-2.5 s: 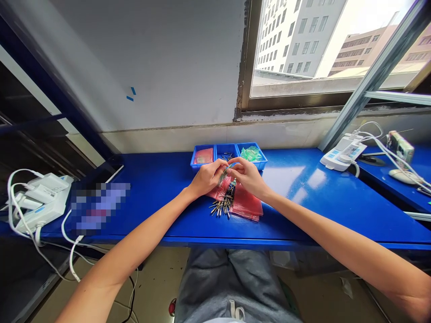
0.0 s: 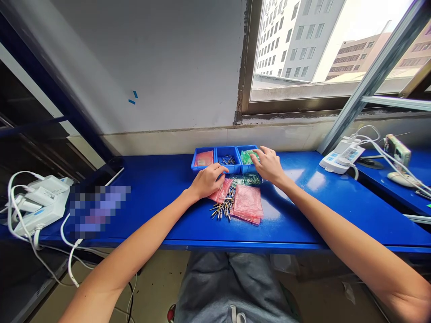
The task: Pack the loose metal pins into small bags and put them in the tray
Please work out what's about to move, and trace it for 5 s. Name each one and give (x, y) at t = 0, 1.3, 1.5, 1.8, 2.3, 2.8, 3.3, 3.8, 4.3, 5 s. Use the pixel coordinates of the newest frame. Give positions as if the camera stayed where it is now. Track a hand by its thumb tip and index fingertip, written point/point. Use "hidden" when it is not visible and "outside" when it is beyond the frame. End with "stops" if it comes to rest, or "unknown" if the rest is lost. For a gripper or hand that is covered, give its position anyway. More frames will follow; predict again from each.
small green translucent bag: hidden (233, 170) (231, 171) (230, 174) (225, 174) (231, 168) (231, 167) (228, 169) (234, 166) (251, 157)
left hand: (223, 175)/(228, 173) (223, 178)/(228, 177) (226, 177)/(228, 169) (226, 177)/(229, 173) (222, 167)/(223, 170) (228, 176)/(226, 165) (224, 171)/(229, 166) (222, 169)/(228, 159) (227, 172)/(227, 172) (225, 174)/(228, 173)
right hand: (253, 155)/(252, 152) (236, 174)/(229, 167) (235, 170)/(230, 164) (235, 168)/(231, 169) (232, 176)/(227, 174) (230, 169)/(233, 170) (230, 168)/(229, 173) (237, 170)/(231, 164) (237, 162)/(237, 167) (262, 152)/(255, 155)

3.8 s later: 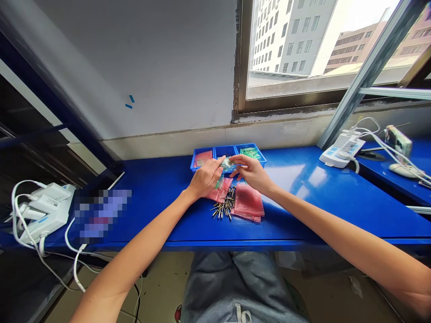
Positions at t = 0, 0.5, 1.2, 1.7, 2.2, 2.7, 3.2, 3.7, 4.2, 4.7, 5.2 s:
small green translucent bag: (224, 170) (230, 166) (248, 156) stops
left hand: (221, 169)/(226, 158) (226, 171)/(227, 172) (224, 174)/(227, 172) (224, 174)/(228, 172) (223, 175)/(228, 172) (223, 175)/(227, 173) (226, 179)/(226, 177) stops
right hand: (236, 169)/(230, 163) (235, 161)/(236, 166) (260, 149)/(254, 153) (256, 156)/(251, 155) (256, 155)/(250, 156) (245, 159)/(242, 160) (234, 184)/(235, 185) (236, 183)/(236, 186) (240, 178)/(237, 182) (236, 172)/(229, 173) (231, 174)/(228, 175)

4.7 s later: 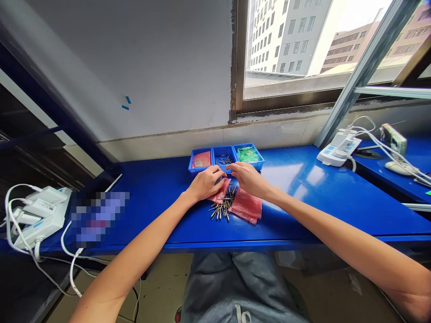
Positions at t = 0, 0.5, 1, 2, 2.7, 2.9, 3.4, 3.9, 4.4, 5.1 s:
small green translucent bag: hidden (224, 178) (224, 177) (222, 179) (220, 181) (221, 179) (221, 180) (219, 182) stops
left hand: (225, 179)/(226, 178) (226, 179)/(226, 179) (224, 175)/(223, 178) (224, 175)/(227, 176) (224, 175)/(228, 166) (224, 176)/(230, 166) (222, 175)/(229, 164) (224, 174)/(222, 169) (226, 178)/(222, 177) (227, 171)/(223, 174)
right hand: (235, 173)/(227, 173) (229, 174)/(227, 176) (231, 172)/(229, 175) (225, 172)/(230, 182) (230, 169)/(230, 172) (229, 168)/(230, 172) (227, 172)/(229, 175) (226, 172)/(224, 179) (227, 173)/(226, 179) (223, 174)/(223, 175)

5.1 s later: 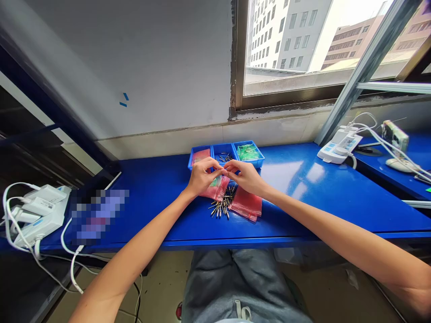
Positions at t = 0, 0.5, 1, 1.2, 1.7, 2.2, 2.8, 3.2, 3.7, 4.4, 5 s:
left hand: (227, 169)/(223, 172) (213, 160)/(216, 160) (225, 184)/(226, 178) (224, 188)/(225, 179) (224, 186)/(219, 181) (220, 182)/(218, 179) (225, 176)/(225, 176) (225, 177)/(227, 175) (228, 178)/(226, 178) (226, 175)/(226, 173) (227, 176)/(230, 174)
right hand: (223, 172)/(223, 173) (232, 159)/(232, 162) (232, 177)/(231, 181) (233, 184)/(230, 183) (230, 180)/(228, 184) (239, 175)/(236, 178) (230, 177)/(232, 180) (229, 179)/(231, 181) (229, 175)/(232, 181) (231, 175)/(227, 177) (229, 177)/(229, 181)

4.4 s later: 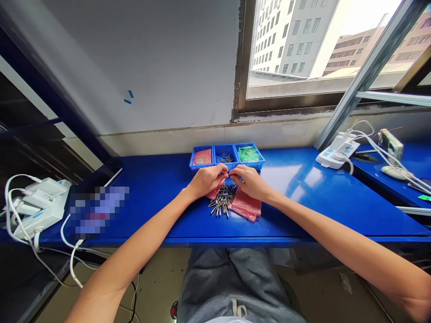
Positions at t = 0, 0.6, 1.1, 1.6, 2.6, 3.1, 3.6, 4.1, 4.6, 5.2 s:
small green translucent bag: hidden hidden hidden hidden (218, 175) (210, 181) (214, 179) (223, 174) (228, 169) (229, 167)
left hand: (226, 175)/(226, 173) (228, 176)/(230, 174) (226, 176)/(231, 175) (227, 175)/(230, 174) (227, 172)/(227, 167) (215, 170)/(218, 169) (219, 184)/(218, 178) (222, 174)/(224, 173) (225, 171)/(227, 167) (222, 176)/(229, 160)
right hand: (231, 176)/(228, 177) (230, 177)/(230, 181) (232, 175)/(229, 176) (228, 178)/(230, 182) (232, 171)/(231, 175) (232, 168)/(230, 172) (228, 181)/(228, 183) (231, 175)/(228, 175) (231, 171)/(233, 176) (233, 166)/(237, 170)

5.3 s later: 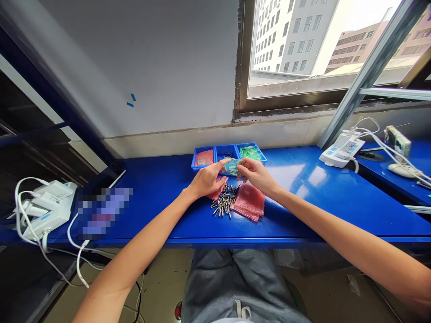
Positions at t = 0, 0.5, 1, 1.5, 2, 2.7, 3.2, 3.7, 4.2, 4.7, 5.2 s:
small green translucent bag: (231, 168) (230, 168) (230, 164) (231, 168) (230, 169) (231, 166) (252, 154) stops
left hand: (225, 177)/(231, 161) (224, 175)/(228, 158) (226, 172)/(228, 171) (227, 170)/(220, 171) (225, 177)/(223, 175) (230, 176)/(225, 173) (226, 175)/(230, 170) (226, 174)/(229, 170) (224, 174)/(228, 169) (228, 182)/(228, 180) (222, 179)/(229, 175)
right hand: (235, 166)/(239, 170) (234, 168)/(235, 172) (235, 166)/(233, 169) (234, 168)/(236, 167) (230, 176)/(232, 177) (237, 166)/(238, 162) (261, 152)/(256, 153) (254, 155)/(249, 157) (255, 158)/(251, 158) (232, 190)/(229, 190) (238, 183)/(230, 188)

